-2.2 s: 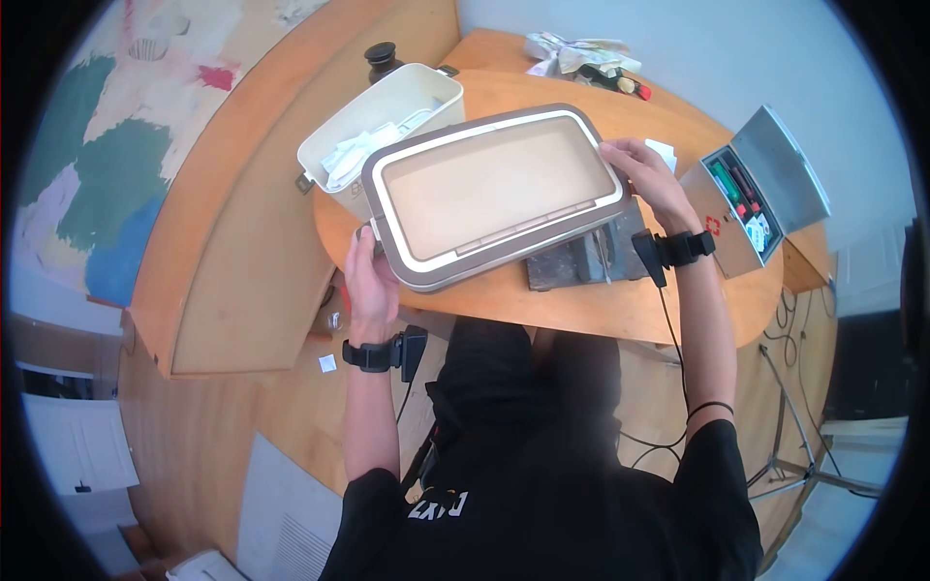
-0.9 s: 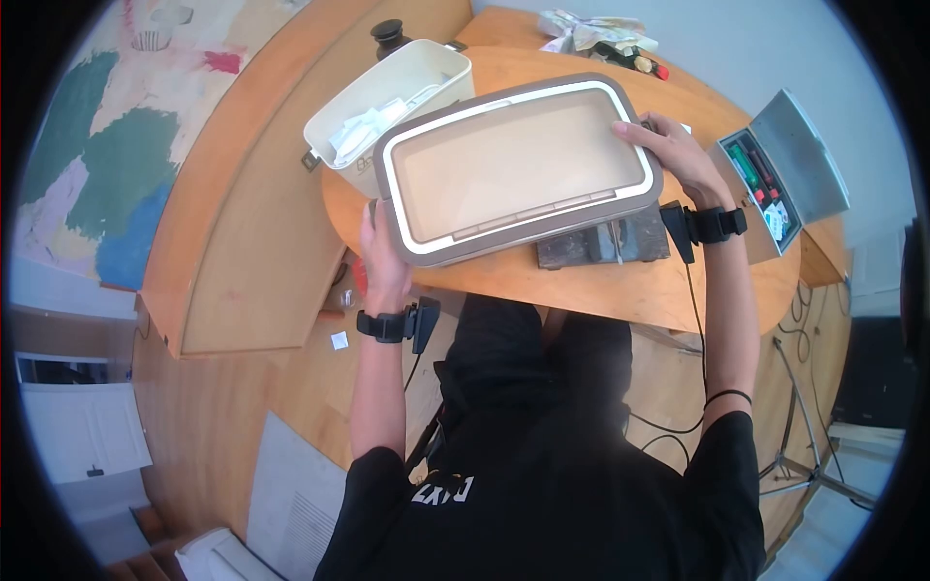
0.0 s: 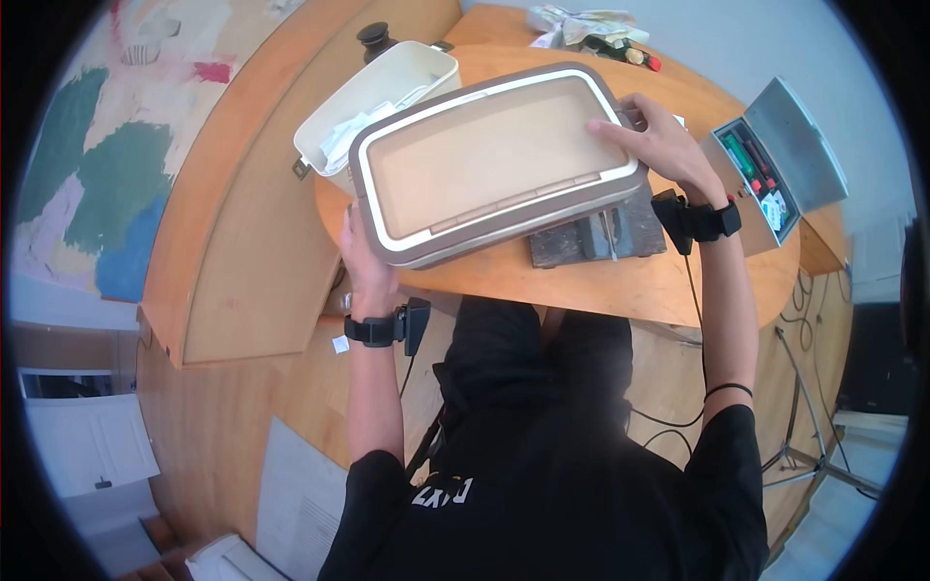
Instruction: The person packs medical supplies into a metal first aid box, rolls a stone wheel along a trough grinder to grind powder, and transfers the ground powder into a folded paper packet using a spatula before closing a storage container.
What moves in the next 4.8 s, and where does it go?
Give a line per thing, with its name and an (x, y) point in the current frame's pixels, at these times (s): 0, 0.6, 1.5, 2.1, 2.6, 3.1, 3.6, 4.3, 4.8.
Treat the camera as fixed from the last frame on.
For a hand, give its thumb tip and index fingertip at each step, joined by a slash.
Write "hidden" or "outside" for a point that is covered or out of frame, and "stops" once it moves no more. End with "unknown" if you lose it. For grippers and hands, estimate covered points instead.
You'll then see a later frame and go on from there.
brown and white storage box lid: (497, 163) (480, 163) (465, 165) (371, 98) (362, 96) (351, 84) (343, 55) outside outside
translucent brown tray of medical supplies: hidden (491, 199) (496, 207) (384, 127) (360, 123) (352, 119) (352, 119) (366, 109) (263, 158)
clear zip bag with blue strips: hidden hidden hidden hidden hidden hidden (378, 96) (363, 93) (254, 134)
left hand: (358, 202)/(372, 193) (347, 209)/(366, 195) (334, 220)/(351, 201) (271, 166)/(285, 168) (273, 156)/(274, 172) (274, 117)/(285, 147) (250, 102)/(268, 95) (297, 151)/(297, 169) (194, 246)/(201, 250)
right hand: (590, 125)/(616, 121) (607, 110)/(607, 128) (608, 112)/(600, 126) (466, 26)/(474, 44) (433, 34)/(438, 48) (437, 26)/(439, 41) (422, 3)/(432, 18) outside outside

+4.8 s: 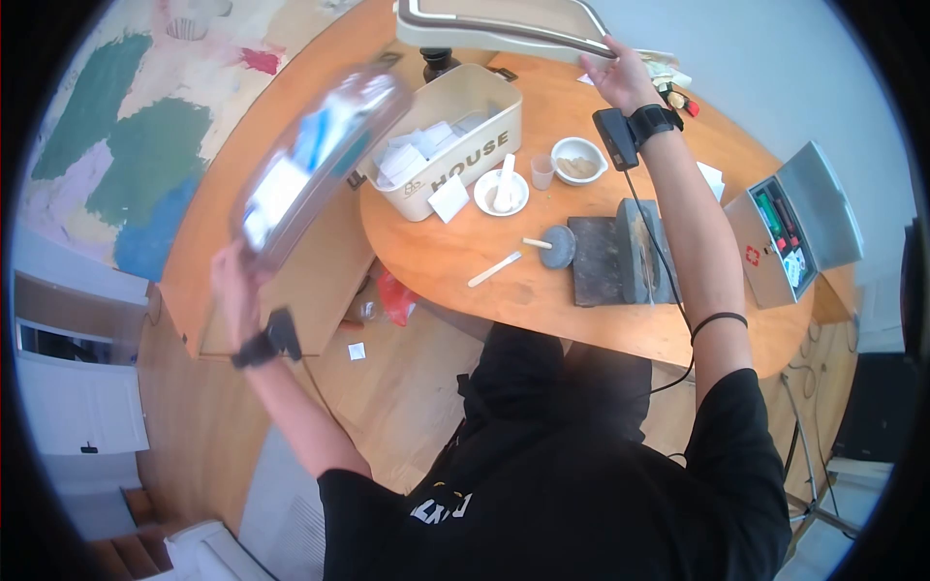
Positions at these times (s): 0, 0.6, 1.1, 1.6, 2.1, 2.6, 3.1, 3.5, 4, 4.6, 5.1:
brown and white storage box lid: (504, 20) (423, 112) stops
translucent brown tray of medical supplies: (323, 163) (282, 300) (386, 254) (588, 210) (661, 121) (633, 134) (617, 135) stops
clear zip bag with blue strips: (320, 138) (267, 305) (359, 255) (594, 189) (662, 114) (636, 130) (623, 130) (626, 130) stops
white gauze packet: hidden (279, 284) (389, 231) (632, 191) (685, 129) (654, 140) (641, 143) (644, 143) (648, 139) (648, 139) hidden
left hand: (236, 241)/(242, 246) (221, 389)/(223, 397) (281, 335)/(278, 346) (462, 215)/(437, 208) (496, 281)/(484, 279) (531, 302)/(525, 304) (547, 303)/(544, 298) (548, 303)/(543, 294) stops
right hand: (606, 36)/(594, 39) (498, 69)/(491, 80) (504, 94)/(518, 105) (700, 179)/(683, 180) (727, 156)/(717, 156) (692, 147)/(682, 152) (679, 165)/(679, 170) (682, 160)/(685, 162) (660, 156)/(670, 158) (652, 151)/(665, 136) (648, 155)/(642, 141)

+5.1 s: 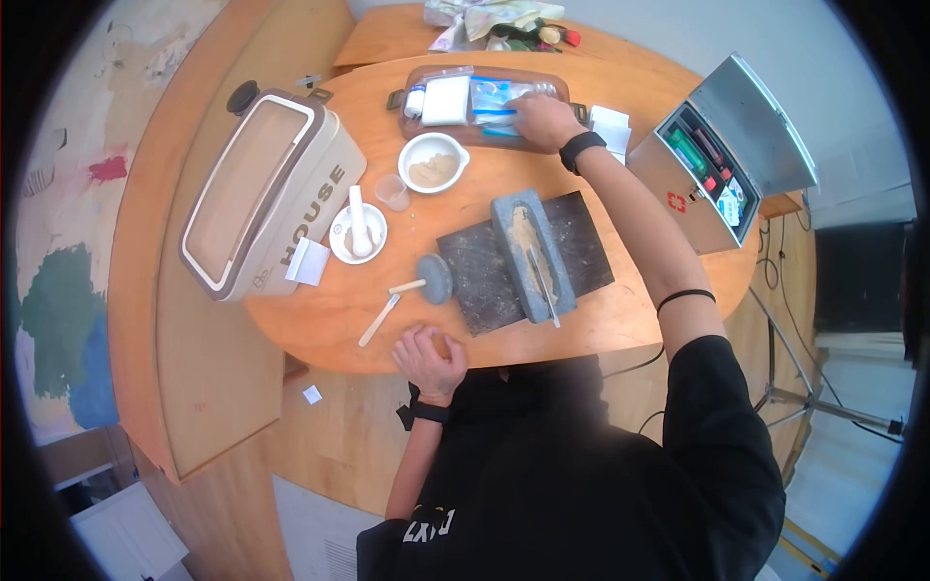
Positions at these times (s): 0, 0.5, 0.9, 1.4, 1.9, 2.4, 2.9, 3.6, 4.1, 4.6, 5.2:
right hand: (520, 122)/(509, 107) (520, 121)/(506, 112) (519, 118)/(504, 111) (515, 118)/(510, 118) (511, 119)/(504, 114) (509, 115)/(507, 113) (511, 120)/(507, 108) (492, 124)/(492, 111) (467, 126)/(465, 97) (465, 125)/(457, 105) (534, 116)/(539, 103)

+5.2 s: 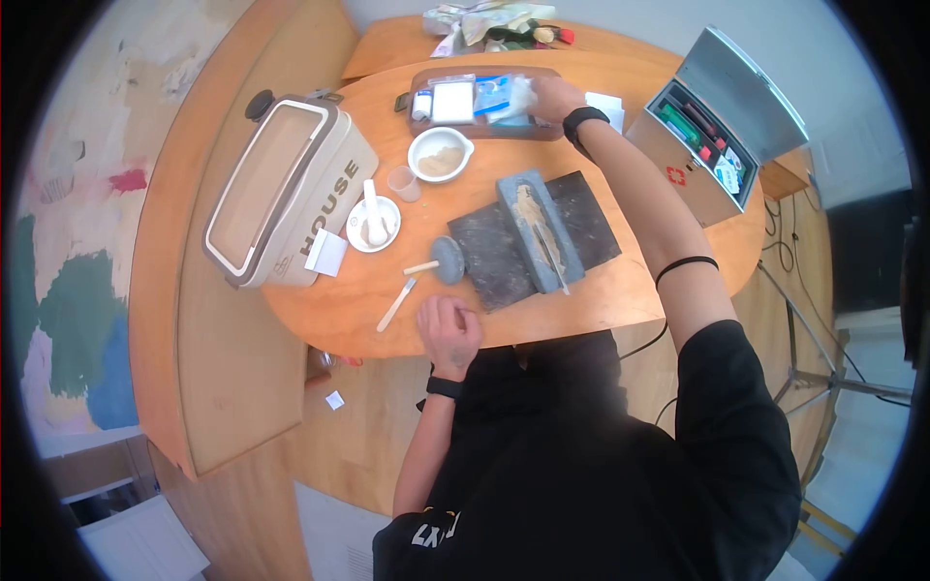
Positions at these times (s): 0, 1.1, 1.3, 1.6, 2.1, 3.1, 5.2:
clear zip bag with blue strips: (493, 94) (493, 94) (493, 94) (493, 94) (493, 94) (488, 89) (500, 154)
right hand: (531, 106)/(535, 94) (557, 112)/(565, 106) (538, 122)/(553, 106) (541, 123)/(553, 108) (531, 114)/(541, 104) (481, 107)/(496, 103) (527, 119)/(540, 119)

